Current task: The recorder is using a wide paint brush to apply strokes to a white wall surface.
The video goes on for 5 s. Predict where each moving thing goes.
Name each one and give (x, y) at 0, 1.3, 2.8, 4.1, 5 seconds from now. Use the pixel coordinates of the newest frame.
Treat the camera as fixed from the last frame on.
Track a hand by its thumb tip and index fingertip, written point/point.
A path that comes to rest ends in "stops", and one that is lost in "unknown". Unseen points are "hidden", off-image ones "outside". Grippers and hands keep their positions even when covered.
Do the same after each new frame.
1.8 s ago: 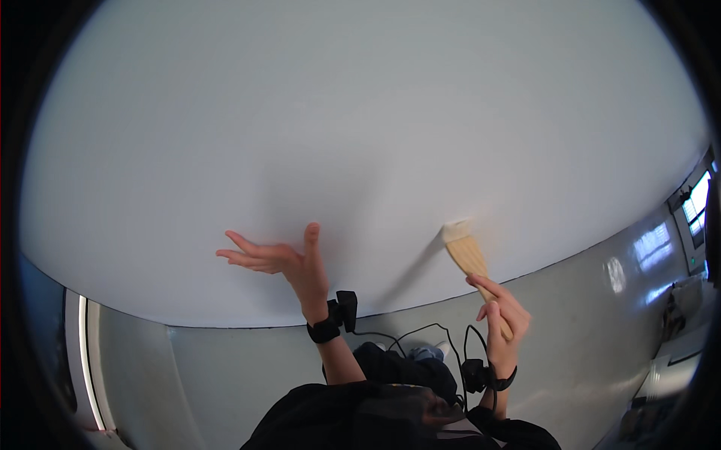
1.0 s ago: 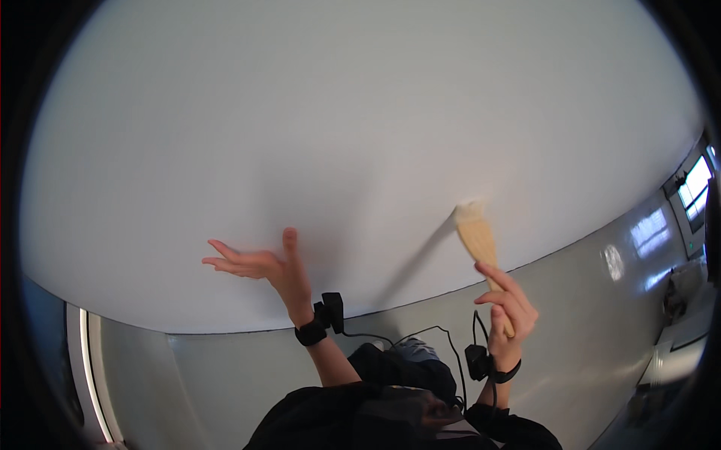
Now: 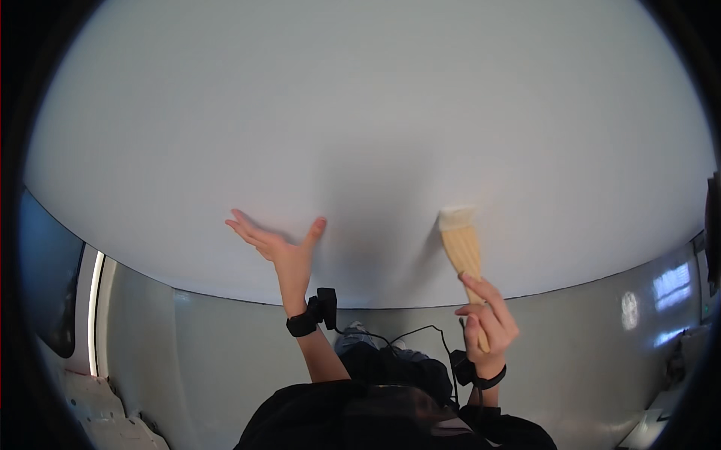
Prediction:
wide wooden paint brush: (469, 268) (484, 279) (528, 253) (513, 274) (529, 271)
left hand: (315, 212)/(225, 211) (313, 215)/(224, 201) (321, 216)/(270, 208) (320, 217)/(274, 204) (320, 218)/(277, 204)
right hand: (465, 309)/(463, 306) (497, 303)/(483, 305) (525, 307)/(511, 300) (528, 299)/(511, 303) (539, 299)/(522, 310)

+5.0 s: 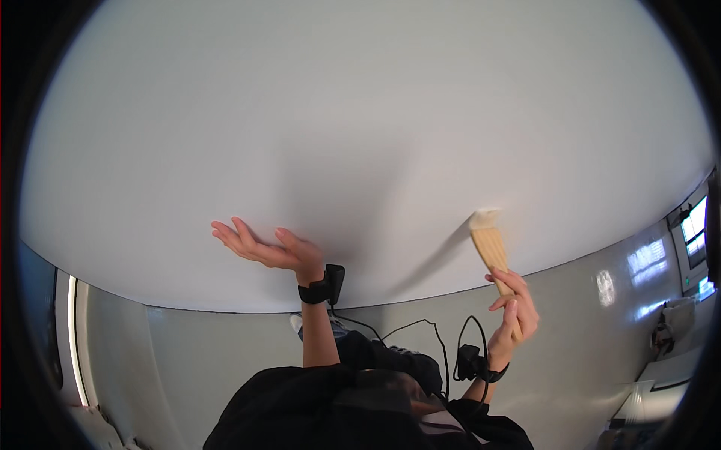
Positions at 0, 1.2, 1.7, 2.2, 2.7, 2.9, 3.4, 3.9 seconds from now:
wide wooden paint brush: (498, 265) (470, 281) (493, 262) (497, 277) (477, 272) (476, 280) (512, 252) (475, 281)
right hand: (511, 294)/(494, 305) (492, 303)/(480, 320) (512, 298)/(491, 298) (520, 312)/(501, 320) (492, 288)/(476, 298) (497, 297)/(479, 307) (516, 295)/(496, 295) (493, 293)/(482, 311)

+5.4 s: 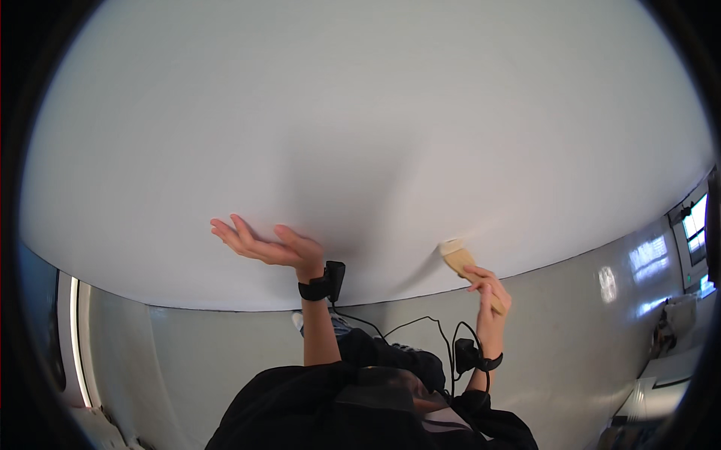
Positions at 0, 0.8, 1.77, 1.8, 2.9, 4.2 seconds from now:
wide wooden paint brush: (469, 271) (503, 261) (532, 247) (529, 249) (472, 267) (488, 284)
right hand: (485, 281)/(472, 289) (515, 282)/(496, 286) (538, 281)/(519, 286) (535, 283)/(516, 288) (490, 282)/(477, 297) (521, 303)/(497, 306)

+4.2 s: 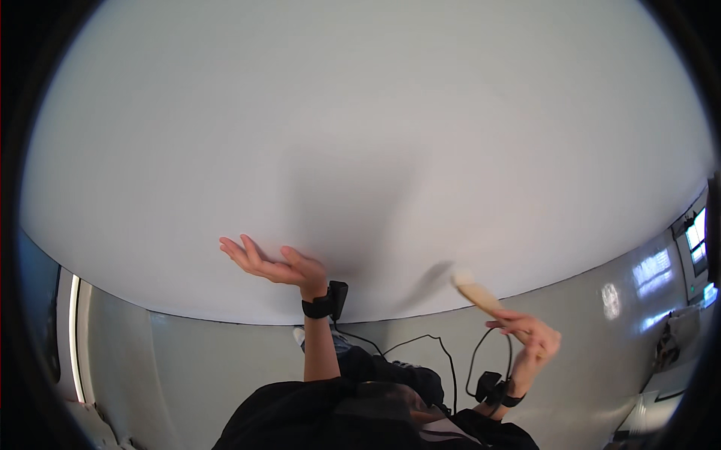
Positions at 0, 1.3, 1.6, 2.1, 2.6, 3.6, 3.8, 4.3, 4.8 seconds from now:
wide wooden paint brush: (491, 305) (545, 270) (540, 241) (484, 292) (555, 237) (532, 259) (495, 286) (523, 236) (463, 293)
right hand: (524, 324)/(500, 327) (556, 361)/(530, 325) (542, 327)/(526, 274) (498, 315)/(486, 307) (562, 313)/(545, 274) (545, 311)/(529, 316) (528, 318)/(509, 329) (515, 328)/(502, 308) (472, 330)/(474, 333)

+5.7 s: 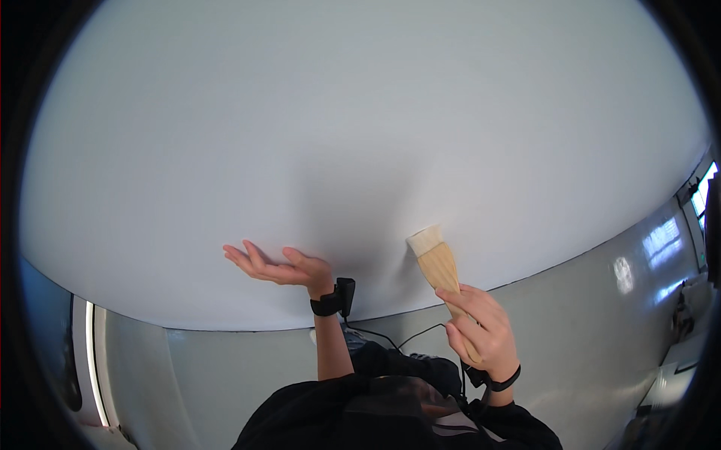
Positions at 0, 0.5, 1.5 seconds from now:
wide wooden paint brush: (446, 286) (480, 261) (492, 270)
left hand: (281, 246)/(241, 236) (280, 245)/(237, 236) (304, 235)/(262, 224)
right hand: (448, 324)/(459, 323) (487, 298)/(480, 297) (508, 303)/(488, 296)

